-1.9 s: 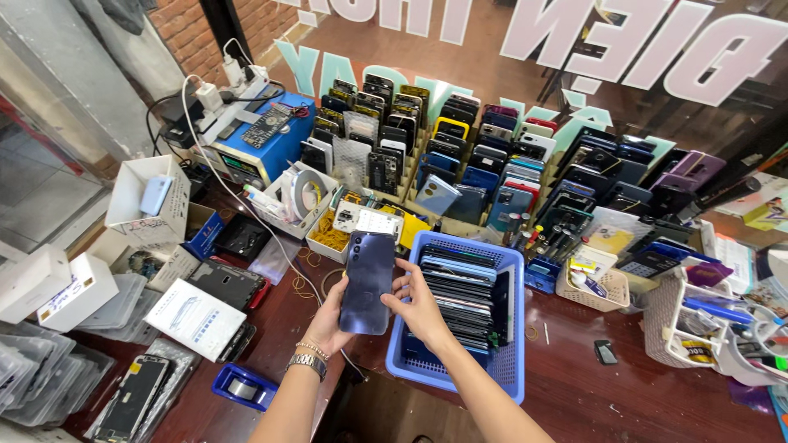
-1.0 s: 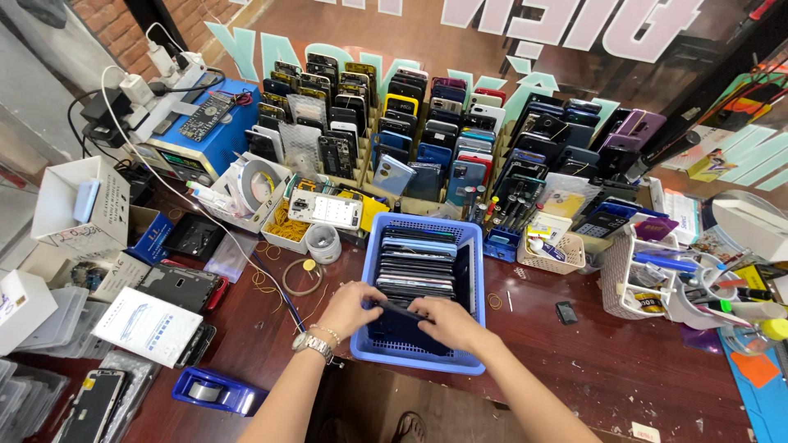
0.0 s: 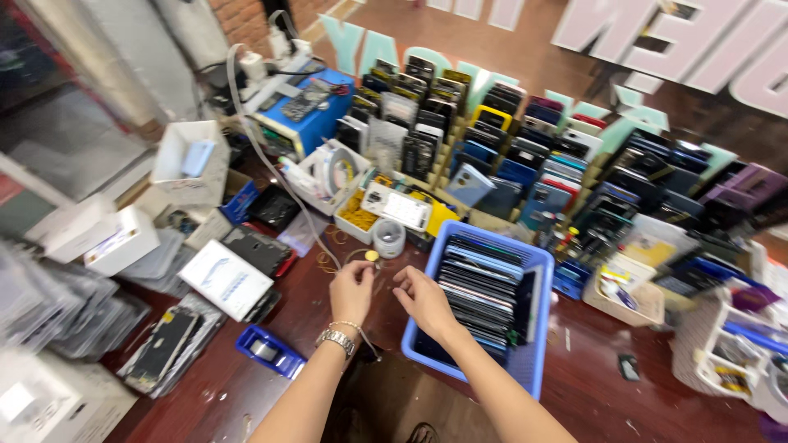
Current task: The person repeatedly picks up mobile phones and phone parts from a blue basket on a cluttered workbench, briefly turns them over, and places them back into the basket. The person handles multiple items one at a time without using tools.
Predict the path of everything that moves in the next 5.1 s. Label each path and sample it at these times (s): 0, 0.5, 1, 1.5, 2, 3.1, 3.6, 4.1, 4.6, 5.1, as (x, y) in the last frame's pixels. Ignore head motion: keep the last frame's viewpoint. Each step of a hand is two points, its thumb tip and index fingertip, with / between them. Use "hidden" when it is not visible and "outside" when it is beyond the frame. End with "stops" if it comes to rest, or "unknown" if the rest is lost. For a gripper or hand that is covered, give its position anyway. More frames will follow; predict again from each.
flat white box with blue print: (227, 279) (224, 279) (258, 246) (292, 218) stops
dark purple phone: hidden hidden (225, 280) (236, 286) (231, 285) (359, 272) (465, 269) (464, 338) hidden hidden
left hand: (370, 267)/(369, 266) (238, 298)/(211, 300) (228, 290)/(210, 291) (227, 299)/(218, 302) (224, 297)/(219, 300) (352, 267)/(370, 272) (451, 257)/(469, 265) (457, 287)/(459, 286) (450, 343)/(456, 317) (441, 349)/(462, 313)
right hand: (397, 293)/(400, 283) (269, 292)/(271, 278) (289, 259)/(291, 254) (268, 259)/(268, 252) (244, 285)/(250, 273) (380, 242)/(377, 239) (459, 287)/(466, 265) (482, 348)/(472, 330) (481, 362)/(480, 337) (487, 366)/(488, 327)

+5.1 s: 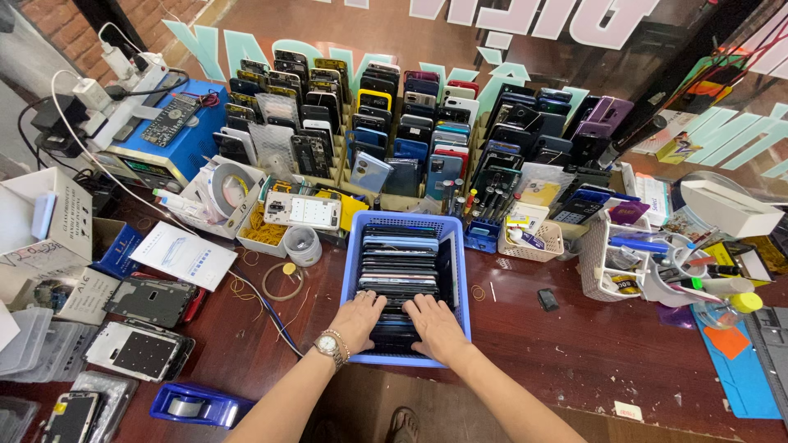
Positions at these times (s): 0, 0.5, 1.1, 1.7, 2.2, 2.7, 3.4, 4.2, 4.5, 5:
phone frame with orange flex cable: (134, 351) (134, 351) (134, 351) (134, 351) (134, 351) (138, 353) (104, 357) (180, 326) (180, 332) (157, 345)
thin rubber band: hidden hidden hidden hidden hidden hidden hidden hidden (200, 287) (156, 293)
left hand: (369, 347)/(381, 305) (368, 339)/(383, 301) (372, 340)/(381, 300) (317, 280)/(315, 273) (186, 326)/(172, 324) (151, 361)/(141, 371) (122, 349)/(118, 367) (174, 329)/(184, 316) (172, 335)/(188, 319) (150, 348)/(167, 339)
right hand: (415, 348)/(406, 311) (413, 346)/(406, 306) (412, 344)/(399, 303) (335, 288)/(334, 267) (218, 323)/(216, 303) (162, 343)/(158, 330) (126, 354)/(128, 339) (221, 293)/(218, 288) (223, 290)/(221, 291) (179, 294)/(161, 297)

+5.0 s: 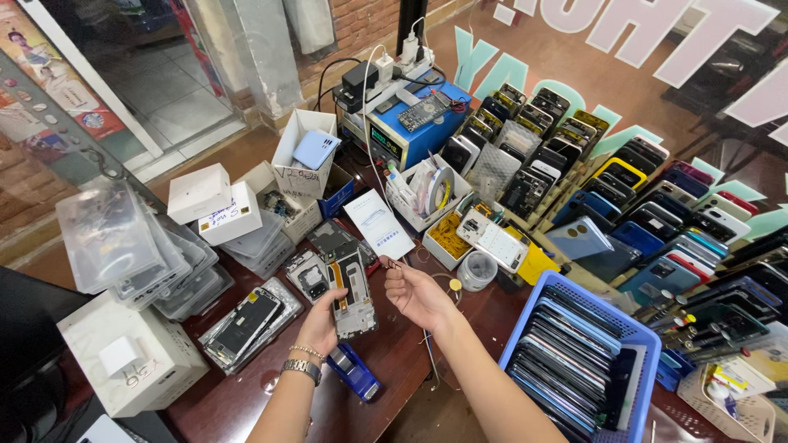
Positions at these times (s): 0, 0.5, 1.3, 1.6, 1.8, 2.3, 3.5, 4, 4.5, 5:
phone frame with orange flex cable: (350, 292) (322, 287) (451, 296) (499, 317) (522, 326) (549, 334) (563, 421) (558, 431) hidden hidden
thin rubber band: (396, 262) (393, 308) (395, 320) stops
left hand: (344, 291)/(353, 288) (315, 286)/(320, 279) (430, 301)/(432, 290) (476, 318)/(479, 307) (497, 327)/(501, 316) (529, 333)/(532, 323) (548, 348)/(543, 355) (535, 398)/(532, 392) (444, 318)/(444, 315) (315, 301)/(307, 296)
right hand: (396, 266)/(381, 260) (395, 299)/(395, 295) (472, 300)/(463, 296) (518, 325)/(509, 319) (540, 337)/(530, 330) (566, 347)/(558, 342) (577, 419)/(569, 402) (558, 410)/(564, 397) (461, 328)/(461, 319) (369, 295)/(365, 289)

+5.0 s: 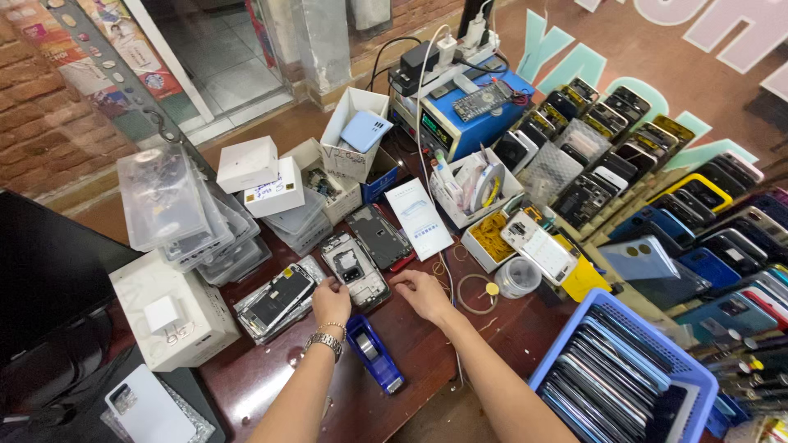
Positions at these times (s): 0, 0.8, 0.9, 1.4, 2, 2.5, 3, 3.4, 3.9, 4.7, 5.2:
silver phone midframe with black center: (353, 269) (355, 266) (356, 266) (393, 255) (484, 297) (521, 307) (547, 335) (567, 336) (597, 355) (623, 364) (622, 350)
left hand: (343, 284)/(335, 278) (351, 284)/(337, 269) (351, 284)/(338, 269) (389, 268)/(387, 257) (469, 296)/(471, 296) (522, 315)/(524, 307) (531, 322)/(538, 318) (562, 323)/(567, 334) (568, 337)/(571, 326) (602, 355)/(600, 354) (605, 345)/(600, 341)
right hand: (397, 287)/(394, 280) (376, 273)/(378, 265) (377, 274)/(379, 265) (415, 271)/(417, 262) (494, 309)/(491, 291) (515, 338)/(525, 318) (590, 346)/(574, 334) (562, 363)/(570, 335) (615, 376)/(607, 347) (640, 385)/(632, 354) (650, 386)/(644, 363)

